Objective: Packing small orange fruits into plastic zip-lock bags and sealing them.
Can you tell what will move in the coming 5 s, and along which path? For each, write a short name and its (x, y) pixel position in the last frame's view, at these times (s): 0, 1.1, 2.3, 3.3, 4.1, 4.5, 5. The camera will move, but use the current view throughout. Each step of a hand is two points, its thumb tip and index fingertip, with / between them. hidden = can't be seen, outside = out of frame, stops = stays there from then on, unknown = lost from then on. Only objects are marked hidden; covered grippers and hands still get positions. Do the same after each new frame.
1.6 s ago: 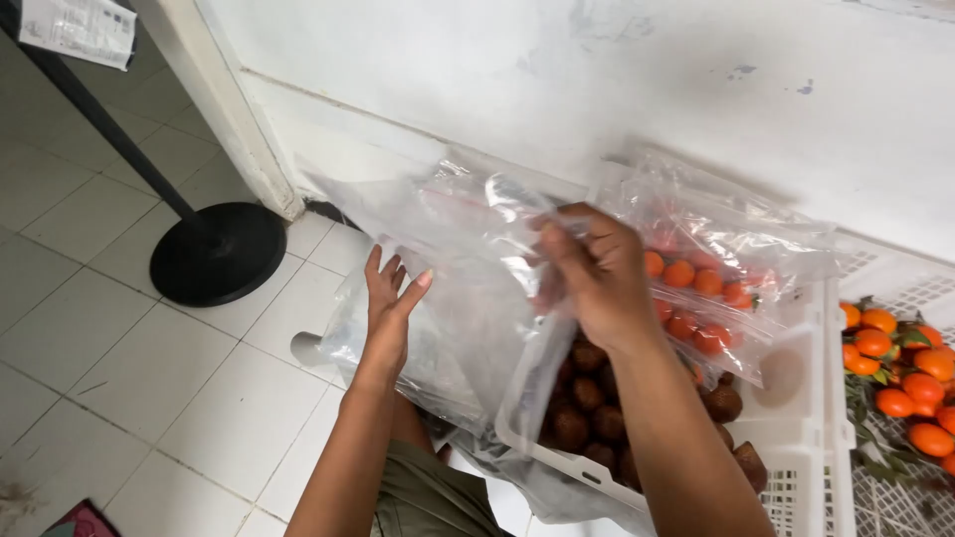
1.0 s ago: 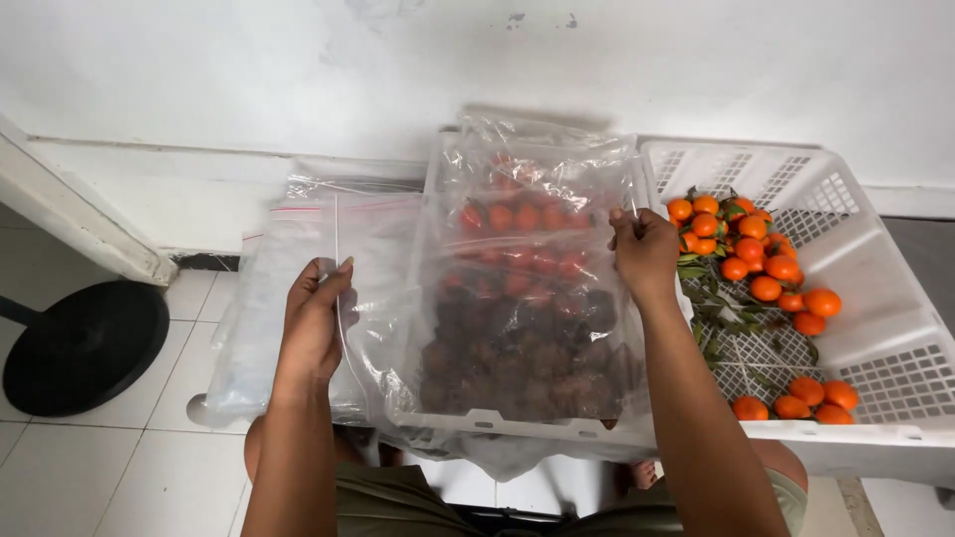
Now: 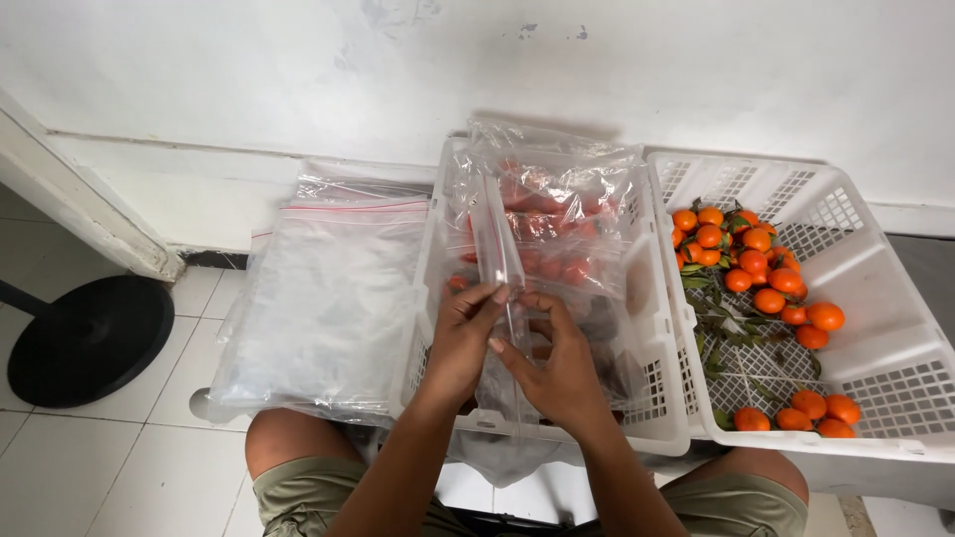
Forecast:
clear zip-lock bag: (515, 306) (544, 319) (540, 309) (520, 342) (536, 349) (518, 353) (530, 346)
left hand: (509, 284)/(520, 288) (496, 306)/(491, 308) (446, 316)/(447, 303) (382, 288)/(400, 314) (449, 332)/(451, 323) (407, 307)/(418, 306) (460, 337)/(441, 334)
right hand: (494, 339)/(521, 302) (605, 302)/(594, 311) (650, 267)/(639, 274) (637, 333)/(634, 336) (625, 329)/(621, 326) (614, 370)/(608, 392) (601, 384)/(602, 361)

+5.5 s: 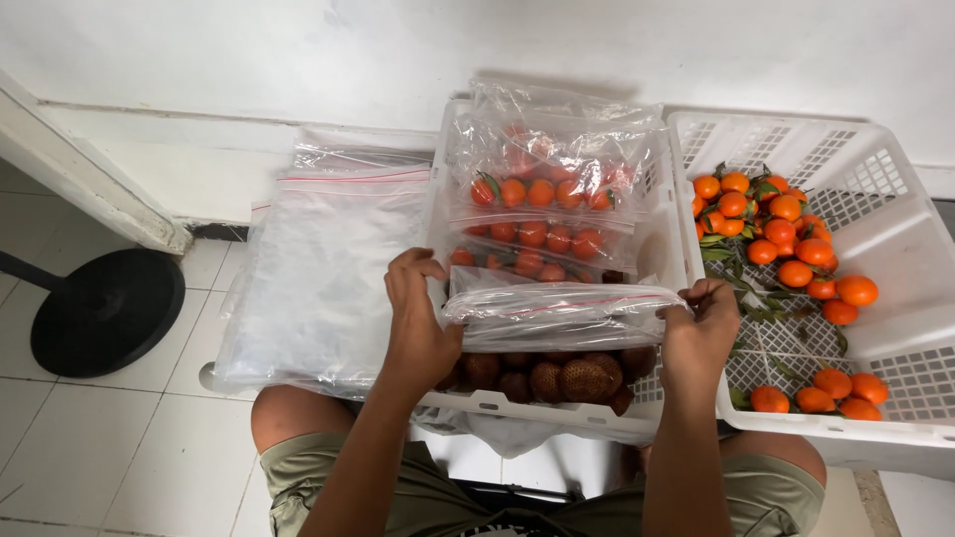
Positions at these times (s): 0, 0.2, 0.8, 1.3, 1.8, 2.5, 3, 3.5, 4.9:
clear zip-lock bag: (555, 310) (551, 301) (533, 297) (559, 303) (532, 300) (532, 298) (540, 299) (540, 298) (553, 299)
left hand: (448, 319)/(444, 282) (444, 304)/(498, 296) (473, 301)/(472, 241) (558, 325)/(549, 337) (476, 317)/(496, 270) (511, 322)/(519, 278) (519, 355)/(538, 257) (514, 343)/(528, 277) (811, 332)/(825, 314)
right hand: (676, 310)/(693, 299) (654, 299)/(665, 286) (552, 348)/(534, 266) (550, 352)/(545, 292) (553, 342)/(543, 269) (567, 325)/(552, 294) (577, 363)/(550, 259) (555, 350)/(535, 272) (801, 347)/(804, 336)

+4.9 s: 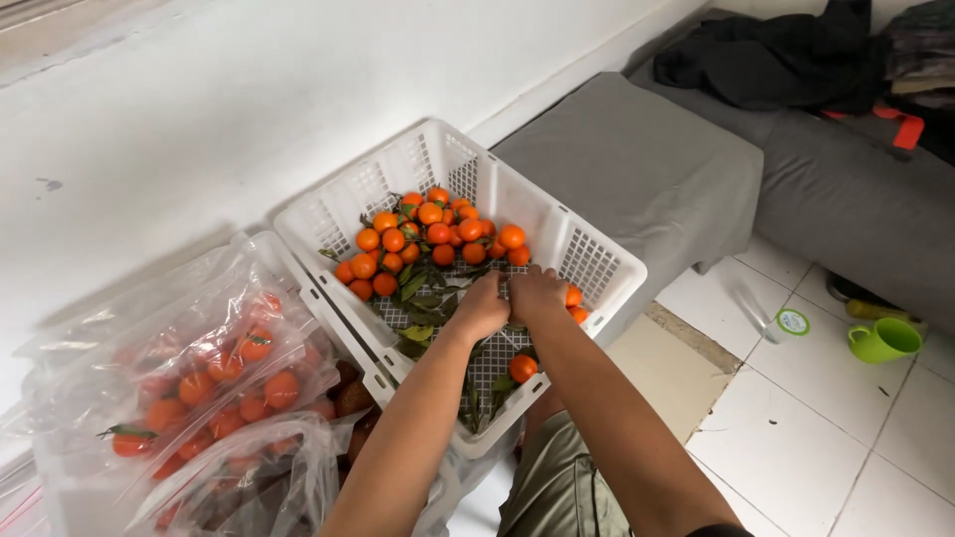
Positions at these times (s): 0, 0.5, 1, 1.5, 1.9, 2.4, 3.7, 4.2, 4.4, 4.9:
clear zip-lock bag: (246, 485) (246, 485) (246, 485) (246, 485) (246, 485) (246, 485) (283, 483) (258, 507) (254, 505) (255, 519)
small orange tangerine: (570, 295) (566, 296) (515, 338) (503, 320) (501, 316) (486, 272) (302, 467) (310, 469) stops
left hand: (504, 304)/(507, 277) (492, 324)/(485, 298) (493, 334)/(494, 301) (499, 329)/(491, 299) (486, 329)/(494, 329) (482, 254)/(475, 257) outside/(225, 509) outside/(254, 518) (279, 513)/(293, 477) (488, 324)/(498, 312)
right hand: (522, 305)/(521, 293) (521, 316)/(524, 300) (515, 317)/(524, 291) (512, 317)/(497, 289) (500, 322)/(497, 314) (490, 244)/(488, 268) (327, 462)/(288, 460) (285, 478)/(243, 489) (300, 449)/(260, 454) (504, 345)/(493, 317)

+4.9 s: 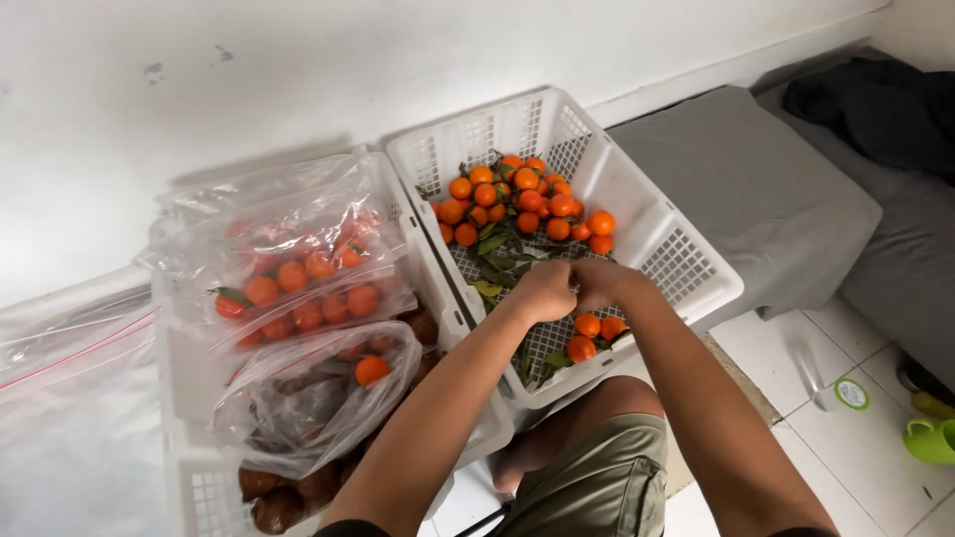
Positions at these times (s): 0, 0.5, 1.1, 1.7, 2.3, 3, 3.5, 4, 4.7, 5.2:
small orange tangerine: (588, 324) (573, 306) (553, 284) (541, 254) (519, 244) (519, 267) (434, 320) (339, 376) (367, 370) (340, 384)
small orange tangerine: (580, 348) (584, 349) (578, 295) (580, 278) (566, 261) (546, 299) (568, 358) stops
left hand: (563, 290)/(571, 283) (549, 314)/(544, 327) (555, 278)/(545, 274) (556, 259)/(538, 246) (538, 231)/(527, 233) (507, 252)/(507, 254) (426, 315)/(422, 300) (276, 372)/(301, 356) (356, 392)/(348, 344) (549, 273)/(564, 240)
right hand: (566, 317)/(560, 288) (580, 366)/(591, 343) (545, 268)/(553, 280) (553, 245)/(555, 263) (546, 285)/(553, 257) (538, 315)/(531, 294) (485, 296)/(468, 263) (326, 417)/(303, 383) (367, 364)/(341, 355) (565, 286)/(562, 277)

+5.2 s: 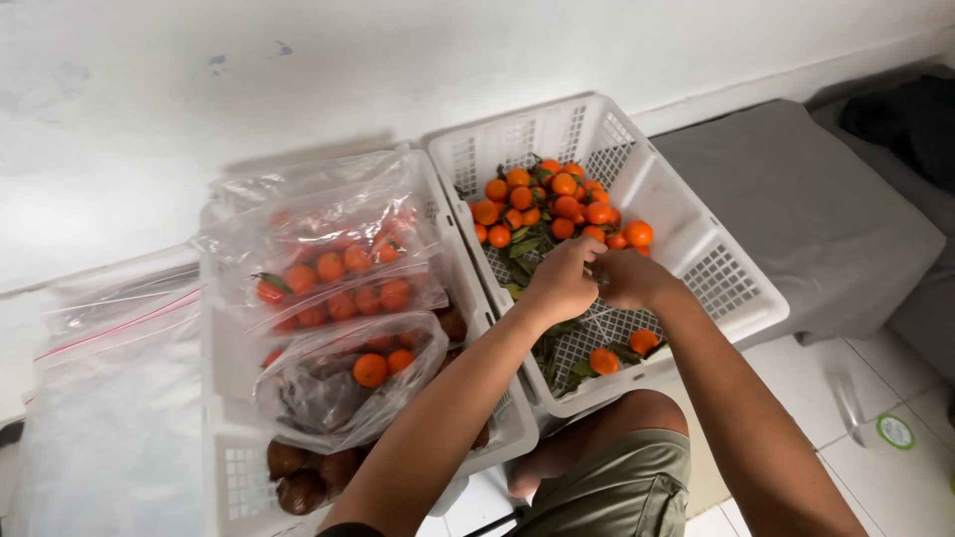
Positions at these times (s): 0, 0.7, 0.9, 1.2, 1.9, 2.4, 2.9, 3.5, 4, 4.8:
small orange tangerine: (603, 359) (602, 349) (596, 300) (597, 281) (344, 355) (330, 380) (336, 384) stops
tangerine with green leaf: (643, 342) (643, 342) (643, 342) (643, 342) (643, 342) (643, 342) (643, 342) (643, 342) (640, 344) (599, 284)
left hand: (586, 280)/(604, 248) (567, 307)/(569, 312) (579, 278)/(589, 268) (599, 265)/(588, 260) (312, 361)/(336, 352) (317, 409)/(318, 369) (339, 414)/(339, 371) (485, 305)/(483, 268) (587, 317)/(587, 295) (593, 292)/(581, 275)
right hand: (600, 294)/(597, 285) (588, 350)/(606, 347) (591, 285)/(591, 293) (594, 252)/(583, 274) (354, 342)/(358, 314) (333, 381)/(336, 361) (347, 380)/(333, 362) (478, 269)/(464, 258) (621, 345)/(629, 332) (594, 280)/(594, 277)

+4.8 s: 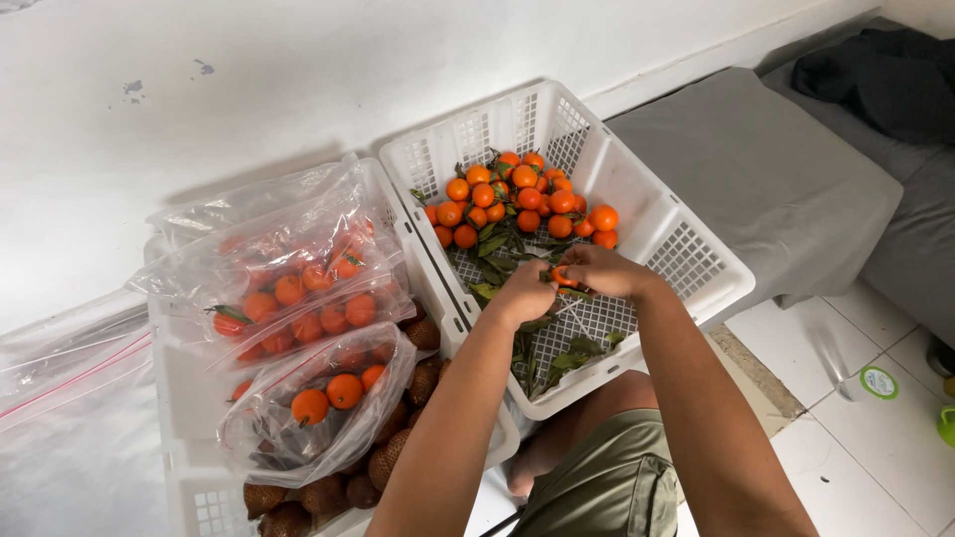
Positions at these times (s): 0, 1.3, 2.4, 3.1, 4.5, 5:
clear zip-lock bag: (318, 404) (318, 404) (348, 393) (332, 407) (303, 428) (303, 428)
tangerine with green leaf: (564, 276) (448, 288) (291, 420) (291, 442) stops
larger orange tangerine: (603, 218) (603, 218) (603, 218) (603, 218) (552, 285) (549, 274)
left hand: (559, 284)/(548, 268) (463, 311)/(429, 262) (248, 456)/(255, 445) (281, 423)/(282, 400) (536, 290)/(541, 261) (532, 263)/(538, 247)
right hand: (560, 272)/(562, 268) (480, 288)/(447, 248) (304, 440)/(293, 405) (316, 401)/(298, 380) (562, 299)/(550, 274) (537, 276)/(542, 264)

